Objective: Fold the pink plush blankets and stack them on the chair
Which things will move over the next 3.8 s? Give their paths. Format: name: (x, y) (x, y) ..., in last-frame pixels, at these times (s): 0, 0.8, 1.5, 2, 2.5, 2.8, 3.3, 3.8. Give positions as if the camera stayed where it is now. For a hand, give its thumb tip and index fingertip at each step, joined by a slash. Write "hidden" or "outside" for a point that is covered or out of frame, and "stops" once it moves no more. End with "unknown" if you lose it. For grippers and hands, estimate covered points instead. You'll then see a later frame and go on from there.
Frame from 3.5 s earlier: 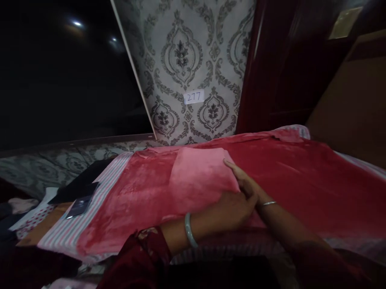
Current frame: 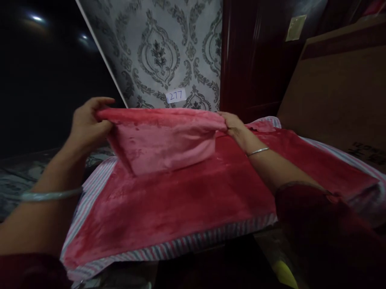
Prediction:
folded pink plush blanket: (164, 140) (188, 174) (187, 178) (188, 178) (186, 180) (184, 179) stops
left hand: (114, 126)/(112, 106) (147, 205)/(148, 192) (148, 197)/(144, 193) (149, 200)/(148, 199) (143, 191)/(140, 188) (203, 201)/(208, 183) (217, 178)/(223, 173) (219, 187)/(228, 178)
right hand: (212, 113)/(212, 113) (234, 175)/(233, 172) (235, 185)/(234, 183) (240, 188)/(239, 190) (240, 182)/(240, 190) (232, 164)/(231, 162) (219, 150)/(219, 152) (217, 150)/(215, 147)

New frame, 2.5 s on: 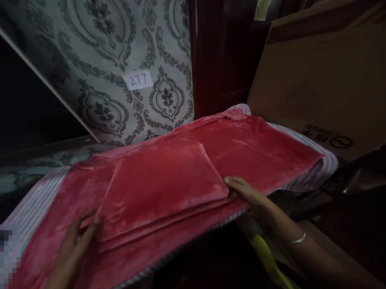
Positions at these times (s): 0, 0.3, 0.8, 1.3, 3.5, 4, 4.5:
folded pink plush blanket: (162, 189) (159, 187) (157, 189) (158, 187) (163, 191) (162, 193) (172, 182)
left hand: (103, 217)/(99, 211) (184, 210)/(188, 188) (197, 181)/(204, 173) (200, 190)/(209, 178) (128, 160)/(128, 161) (128, 161)/(127, 163) (142, 169)/(137, 159)
right hand: (222, 181)/(222, 187) (211, 159)/(210, 157) (196, 145)/(197, 146) (195, 144)/(192, 141) (195, 145)/(195, 144) (198, 143)/(195, 144) (186, 149)/(185, 139)

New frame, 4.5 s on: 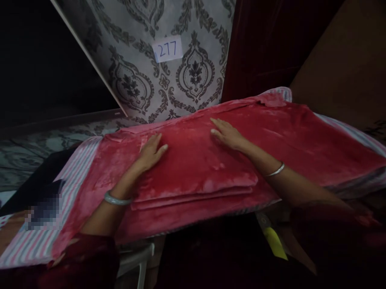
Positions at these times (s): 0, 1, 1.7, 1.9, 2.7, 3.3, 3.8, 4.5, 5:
folded pink plush blanket: (192, 163) (190, 164) (189, 164) (188, 165) (200, 168) (191, 167) (189, 167) (191, 168) (193, 169)
left hand: (165, 146)/(160, 135) (179, 174)/(178, 159) (173, 198)/(175, 179) (145, 203)/(154, 183) (135, 219)/(136, 212) (142, 205)/(140, 207) (139, 207)/(134, 206) (129, 197)/(133, 208) (139, 203)/(133, 213)
right hand: (210, 132)/(210, 121) (207, 171)/(201, 156) (220, 193)/(210, 173) (238, 188)/(221, 171) (266, 180)/(259, 174) (252, 180)/(256, 183) (252, 178)/(258, 178) (263, 169)/(252, 167) (252, 179)/(256, 181)

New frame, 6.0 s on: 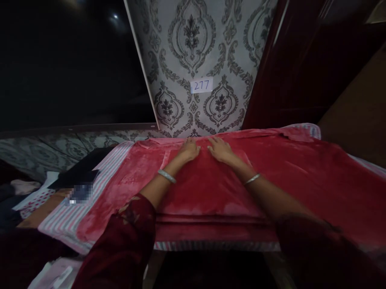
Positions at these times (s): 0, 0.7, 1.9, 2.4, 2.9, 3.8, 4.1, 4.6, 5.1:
left hand: (198, 147)/(194, 139) (199, 156)/(193, 152) (168, 154)/(169, 156) (171, 150)/(170, 154) (171, 150)/(170, 154) (171, 152)/(171, 155) (190, 160)/(184, 151) (208, 200)/(204, 182) (179, 200)/(175, 183)
right hand: (208, 147)/(208, 139) (204, 158)/(204, 155) (234, 153)/(234, 153) (237, 150)/(236, 155) (236, 149)/(239, 153) (239, 149)/(239, 153) (225, 160)/(227, 149) (212, 194)/(209, 179) (232, 203)/(229, 184)

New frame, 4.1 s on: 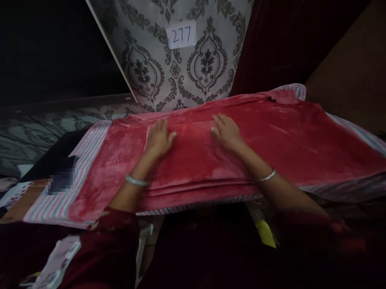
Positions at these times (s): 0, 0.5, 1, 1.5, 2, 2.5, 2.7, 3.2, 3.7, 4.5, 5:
left hand: (174, 134)/(168, 125) (196, 171)/(192, 155) (168, 174)/(162, 159) (207, 190)/(209, 171) (205, 191)/(209, 174) (204, 190)/(207, 175) (188, 188)/(191, 171) (192, 196)/(191, 177) (185, 195)/(185, 176) (172, 190)/(170, 174) (170, 187)/(168, 172)
right hand: (211, 130)/(213, 119) (200, 164)/(196, 151) (218, 169)/(215, 153) (202, 158)/(189, 152) (185, 138)/(181, 128) (185, 134)/(183, 125) (174, 153)/(164, 144) (166, 140)/(161, 131) (163, 139)/(160, 130) (148, 137)/(147, 134) (176, 162)/(166, 150)

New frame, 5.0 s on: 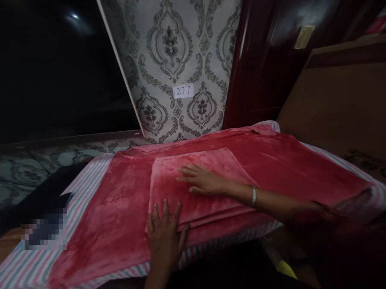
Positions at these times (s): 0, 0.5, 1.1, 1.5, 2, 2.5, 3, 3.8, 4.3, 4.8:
folded pink plush blanket: (198, 186) (202, 186) (202, 182) (198, 181) (200, 187) (199, 188) (200, 192) (200, 185) (202, 185) (195, 176)
left hand: (181, 222)/(179, 203) (219, 178)/(225, 173) (228, 168)/(234, 159) (223, 155)/(224, 151) (221, 153)/(221, 146) (192, 157)/(187, 148) (192, 161)/(185, 155) (163, 161)/(158, 162) (167, 170)/(165, 174) unknown
right hand: (187, 192)/(176, 180) (215, 209)/(202, 192) (224, 200)/(213, 184) (225, 200)/(214, 182) (224, 198)/(214, 183) (205, 153)/(202, 143) (200, 161)/(200, 154) (223, 156)/(226, 151) (229, 162)/(225, 157) (227, 154)/(225, 152)

